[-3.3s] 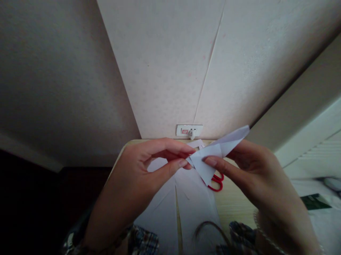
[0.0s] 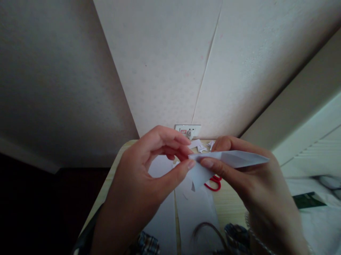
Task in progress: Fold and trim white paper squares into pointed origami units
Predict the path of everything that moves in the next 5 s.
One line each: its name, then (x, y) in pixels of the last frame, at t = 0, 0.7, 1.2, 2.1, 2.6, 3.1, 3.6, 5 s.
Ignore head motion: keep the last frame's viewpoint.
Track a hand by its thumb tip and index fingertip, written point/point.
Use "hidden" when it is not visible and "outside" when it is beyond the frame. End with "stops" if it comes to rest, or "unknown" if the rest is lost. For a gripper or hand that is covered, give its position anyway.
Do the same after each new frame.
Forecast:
folded white paper triangle: (216, 161) (197, 168) (195, 165) (196, 157) (195, 154) (197, 153) (195, 152) (188, 138)
left hand: (189, 156)/(190, 151) (178, 158)/(173, 164) (178, 156)/(175, 161) (178, 154)/(172, 154) (181, 152)/(180, 149) (182, 156)/(185, 151) (179, 154)/(179, 154) (169, 146)/(169, 148)
right hand: (194, 161)/(218, 175) (202, 152)/(212, 168) (212, 139)/(217, 160) (200, 147)/(208, 170) (195, 150)/(198, 166) (197, 148)/(211, 172) (193, 152)/(195, 166) (193, 153)/(199, 172)

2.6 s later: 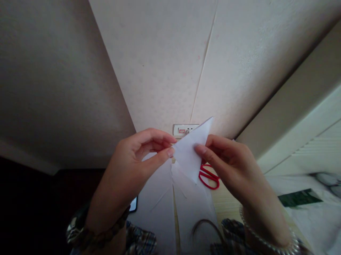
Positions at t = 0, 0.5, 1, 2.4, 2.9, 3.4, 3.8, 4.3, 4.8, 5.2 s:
folded white paper triangle: (192, 149) (194, 149) (192, 148) (185, 134) (183, 156) (176, 165) (181, 148) (186, 144) (190, 146) (190, 147)
left hand: (178, 148)/(177, 145) (180, 152)/(182, 147) (177, 150)/(177, 150) (166, 142)/(166, 144) (167, 142)/(170, 145) (164, 144)/(172, 155) (163, 131)/(167, 132) (181, 149)/(189, 148) (184, 157)/(188, 146) (180, 153)/(187, 145)
right hand: (192, 146)/(196, 161) (194, 144)/(208, 167) (190, 148)/(192, 162) (191, 149)/(196, 168) (196, 147)/(192, 145) (186, 154)/(181, 150) (195, 147)/(206, 157) (195, 145)/(198, 151) (198, 145)/(203, 155) (196, 145)/(203, 156)

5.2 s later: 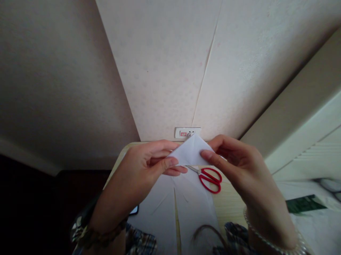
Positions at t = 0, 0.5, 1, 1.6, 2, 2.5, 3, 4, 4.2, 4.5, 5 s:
folded white paper triangle: (192, 152) (194, 152) (198, 150) (201, 149) (201, 149) (200, 149) (194, 151) (183, 149) (184, 150) stops
left hand: (183, 158)/(190, 151) (189, 160)/(188, 148) (176, 155)/(177, 151) (176, 158)/(178, 156) (175, 157)/(177, 157) (174, 156)/(175, 157) (184, 161)/(186, 156) (176, 157)/(176, 161) stops
right hand: (198, 151)/(205, 161) (199, 151)/(206, 161) (204, 149)/(211, 161) (206, 147)/(213, 158) (206, 147)/(214, 159) (204, 148)/(212, 160) (201, 150)/(207, 162) (204, 150)/(201, 154) (203, 150)/(202, 157) stops

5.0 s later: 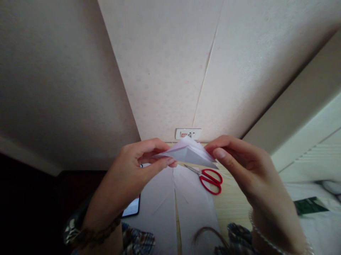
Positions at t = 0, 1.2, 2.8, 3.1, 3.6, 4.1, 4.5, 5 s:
folded white paper triangle: (187, 152) (181, 155) (160, 144) (157, 144) (163, 148) (169, 148) (169, 149) (169, 154)
red-handled scissors: (205, 176) (205, 176) (204, 176) (207, 162) (212, 166) (204, 165) stops
left hand: (177, 158)/(180, 160) (181, 157)/(179, 139) (170, 146)/(165, 142) (165, 142)/(163, 142) (171, 146)/(170, 142) (184, 155)/(185, 153) (185, 152)/(186, 149) (184, 155)/(183, 147)
right hand: (207, 148)/(206, 158) (208, 145)/(205, 142) (201, 177)/(200, 170) (201, 166)/(201, 163) (192, 180)/(208, 162) (182, 183)/(204, 162) stops

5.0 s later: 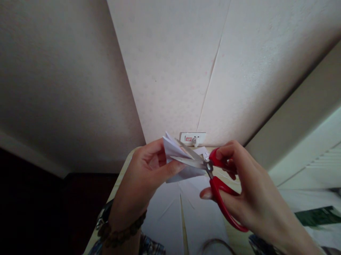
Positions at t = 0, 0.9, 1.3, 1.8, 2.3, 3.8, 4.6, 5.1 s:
folded white paper triangle: (180, 161) (181, 162) (181, 163) (183, 160) (183, 162) (186, 165) (185, 170) (186, 171)
left hand: (193, 162)/(193, 156) (195, 159)/(192, 155) (190, 156)/(186, 151) (195, 154)/(192, 151) (192, 150)/(188, 150) (186, 143)/(183, 148) (195, 146)/(187, 151) (193, 147)/(189, 151)
right hand: (192, 190)/(213, 167) (192, 189)/(217, 172) (197, 181)/(219, 168) (192, 181)/(217, 165) (194, 177)/(217, 166) (199, 177)/(223, 170) (202, 172)/(220, 164) (202, 166)/(220, 165)

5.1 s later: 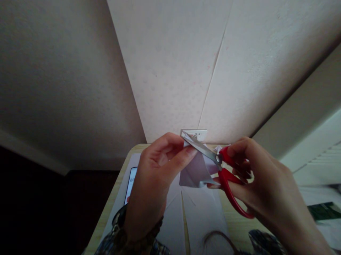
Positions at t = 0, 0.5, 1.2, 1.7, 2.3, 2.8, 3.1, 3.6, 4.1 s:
folded white paper triangle: (194, 169) (196, 170) (187, 171) (184, 169) (190, 174) (186, 169) (192, 157) (205, 162) (194, 157)
red-handled scissors: (222, 164) (223, 164) (217, 169) (208, 181) (214, 178) stops
left hand: (201, 144)/(197, 148) (204, 147)/(197, 150) (190, 146)/(189, 144) (187, 152)/(185, 148) (199, 159)/(195, 160) (192, 154)/(187, 156) (194, 149)/(192, 151) (192, 146)/(181, 127) (192, 155)/(174, 118)
right hand: (208, 163)/(226, 162) (208, 168)/(228, 162) (212, 170)/(217, 168) (203, 171)/(200, 163) (197, 151)/(199, 158) (205, 150)/(206, 158) (196, 161)/(199, 159) (221, 152)/(219, 160) (203, 151)/(204, 159)

